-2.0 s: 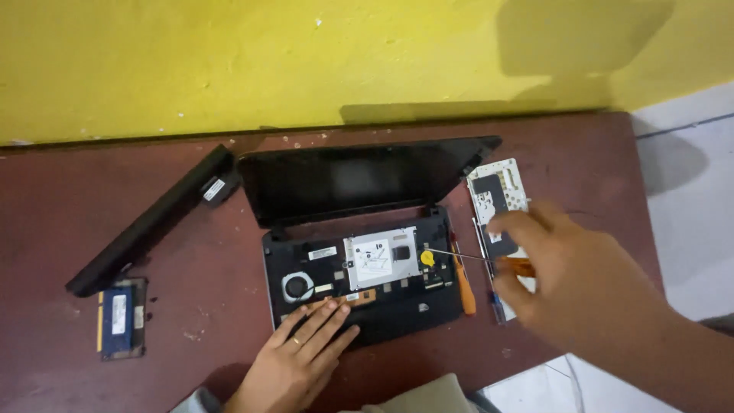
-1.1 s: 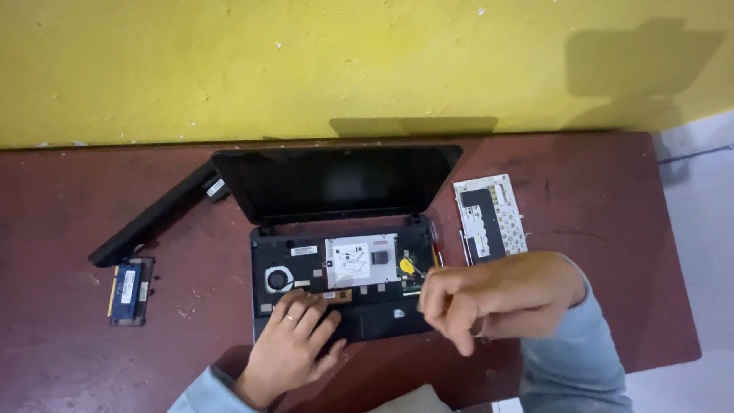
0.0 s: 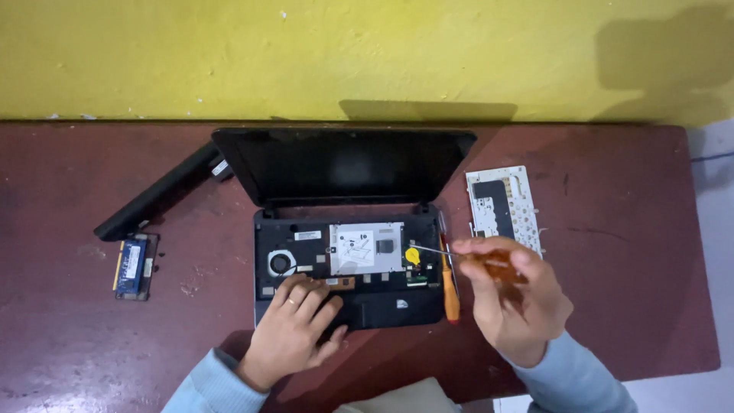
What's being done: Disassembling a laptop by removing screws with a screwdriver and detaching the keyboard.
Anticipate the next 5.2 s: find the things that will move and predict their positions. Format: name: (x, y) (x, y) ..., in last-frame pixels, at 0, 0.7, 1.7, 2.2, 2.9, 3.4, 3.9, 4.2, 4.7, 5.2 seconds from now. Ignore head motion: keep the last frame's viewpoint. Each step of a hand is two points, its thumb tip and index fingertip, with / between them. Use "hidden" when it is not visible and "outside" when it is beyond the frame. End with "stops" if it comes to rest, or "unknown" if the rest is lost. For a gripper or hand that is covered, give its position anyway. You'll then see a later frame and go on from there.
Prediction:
long screwdriver with translucent amber handle: (473, 259) (525, 294) (501, 356) (478, 330) (491, 315) (493, 329) (497, 344) (489, 336) (490, 337) (489, 348)
left hand: (345, 327)/(338, 301) (346, 326)/(340, 300) (349, 324)/(356, 294) (388, 325)/(374, 281) (405, 323)/(405, 281) (403, 326)/(404, 283) (403, 325)/(405, 283) stops
right hand: (472, 262)/(512, 246) (549, 284)/(576, 284) (508, 348)/(493, 341) (465, 349)/(467, 312) (507, 328)/(483, 303) (516, 355)/(485, 316) (504, 359)/(484, 318) (519, 358)/(487, 319) (518, 358)/(489, 325) (503, 383)/(487, 330)

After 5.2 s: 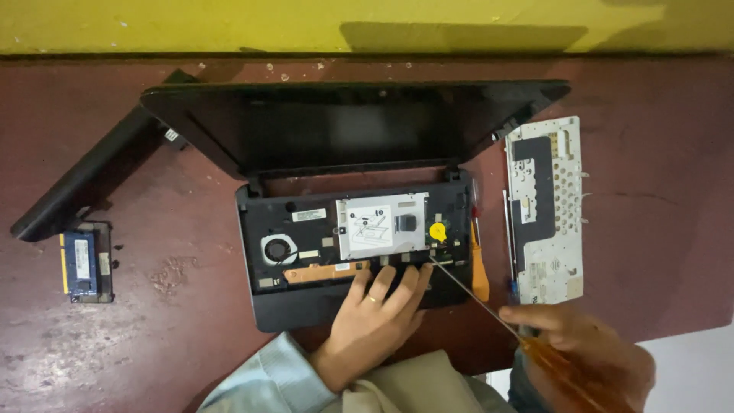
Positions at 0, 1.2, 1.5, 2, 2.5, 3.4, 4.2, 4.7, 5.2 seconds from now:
long screwdriver with translucent amber handle: (530, 345) outside outside outside outside outside (570, 358) (630, 294) (539, 293)
left hand: (422, 304)/(427, 268) (488, 370)/(508, 300) (547, 365)/(533, 309) (506, 329)/(501, 365) (442, 323)/(440, 280) (423, 311)/(427, 282) (419, 309)/(424, 287) (420, 312)/(423, 283) (408, 322)/(430, 289)
right hand: (544, 383)/(530, 328) outside (499, 358)/(553, 335) (560, 407)/(546, 405) (547, 385)/(512, 347) outside (694, 395)/(666, 384) (695, 376)/(707, 360) (489, 317)/(505, 316)

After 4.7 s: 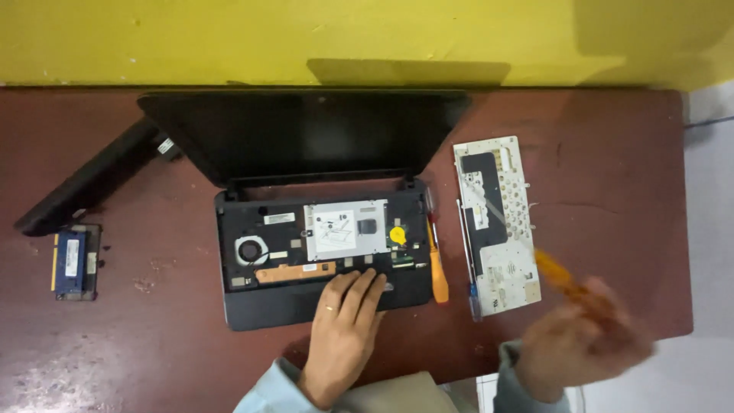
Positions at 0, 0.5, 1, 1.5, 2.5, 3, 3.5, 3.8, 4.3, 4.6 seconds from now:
long screwdriver with translucent amber handle: (544, 262) (468, 264) (436, 249) stops
left hand: (382, 305)/(383, 277) (371, 315)/(391, 283) (326, 327)/(337, 299) (324, 328)/(344, 301) (219, 363)/(237, 326) (203, 353)/(227, 325) (192, 366)/(223, 330) (201, 368)/(230, 340) (245, 370)/(235, 341) (262, 384)/(242, 344)
right hand: (623, 347)/(625, 327) (448, 312)/(462, 309) (393, 319)/(403, 298) (397, 288)/(383, 291) (420, 311)/(415, 297) (352, 323)/(329, 323) (307, 332)/(297, 329) (350, 348)/(329, 329) (396, 339)/(397, 312) (387, 353)/(397, 305)

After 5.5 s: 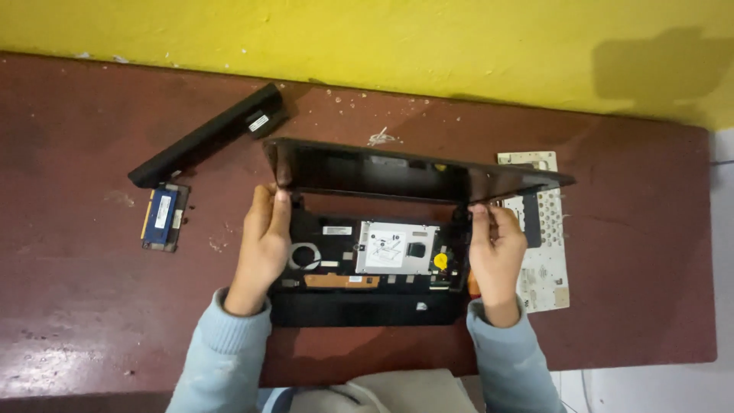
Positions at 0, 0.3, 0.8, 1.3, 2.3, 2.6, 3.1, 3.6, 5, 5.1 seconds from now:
black laptop: (378, 225) (379, 227) (379, 222) (374, 215) (368, 204) (369, 206) stops
left hand: (278, 196)/(286, 202) (272, 192)/(276, 175) (279, 188)/(292, 187) (320, 196)/(293, 176) (342, 204)/(339, 190) (337, 201)/(334, 199) (338, 200)/(330, 204) (328, 222)/(334, 201) (351, 315)/(347, 256) (352, 314)/(347, 256)
right hand: (478, 206)/(474, 208) (479, 212)/(493, 211) (477, 213)/(471, 200) (455, 203)/(459, 195) (423, 212)/(415, 200) (418, 216)/(417, 203) (390, 217)/(398, 203) (447, 238)/(448, 221) (412, 298)/(420, 261) (456, 278)/(460, 257)

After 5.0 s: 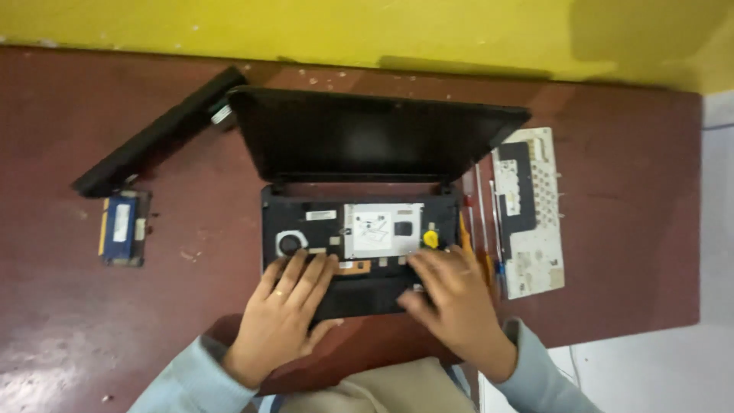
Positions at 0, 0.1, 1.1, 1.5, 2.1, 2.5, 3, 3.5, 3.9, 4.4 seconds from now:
orange screwdriver with red cap: (467, 241) (467, 241) (424, 247) (382, 237) (333, 224) (342, 227) (341, 239) (344, 228) (363, 242) (354, 253)
left hand: (343, 319)/(335, 258) (344, 318)/(335, 257) (347, 321)/(336, 258) (347, 317)/(335, 258) (345, 319)/(333, 258) (343, 318)/(333, 259) (345, 319)/(333, 258) (339, 304)/(335, 258) (334, 296)/(335, 257) (328, 293)/(335, 256)
right hand: (407, 299)/(412, 256) (451, 273)/(455, 249) (458, 274)/(462, 245) (397, 256)/(408, 236) (353, 242)/(342, 235) (365, 244)/(351, 251) (348, 263)/(338, 258) (360, 250)/(353, 243) (355, 276)/(355, 250) (340, 271)/(345, 276)

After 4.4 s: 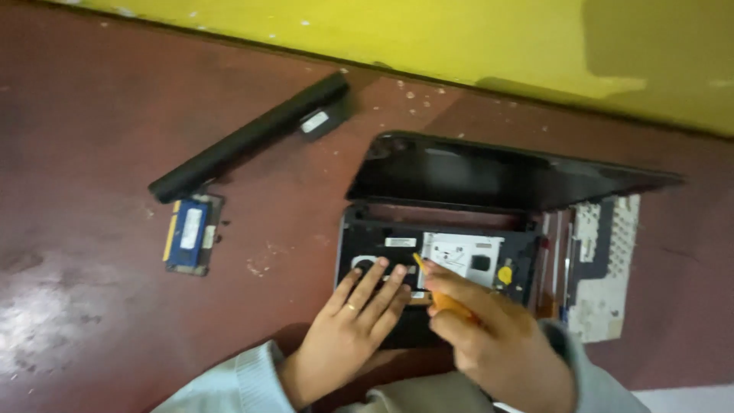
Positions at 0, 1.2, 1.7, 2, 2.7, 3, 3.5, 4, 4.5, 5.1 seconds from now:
orange screwdriver with red cap: (447, 301) (679, 314) (612, 256) (611, 271) stops
laptop keyboard with black keys and white back: (602, 268) (602, 268) (602, 268) (602, 268) (597, 253) (583, 269) (625, 305) (676, 354) (675, 346) (503, 279)
left hand: (399, 328)/(409, 289) (405, 333)/(401, 275) (396, 332)/(385, 270) (391, 338)/(388, 267) (414, 347)/(403, 264) (529, 349)/(555, 310) (670, 342)/(697, 344) (674, 364)/(721, 384) (671, 371)/(695, 378) (434, 299)/(417, 249)
right hand: (431, 319)/(438, 326) (620, 294)/(657, 259) (553, 259)/(567, 234) (607, 301)/(642, 280) (621, 310)/(607, 306) (620, 323)/(603, 305) (642, 353)/(609, 328) outside/(653, 264) (724, 309)/(678, 273) (615, 275)/(616, 252)

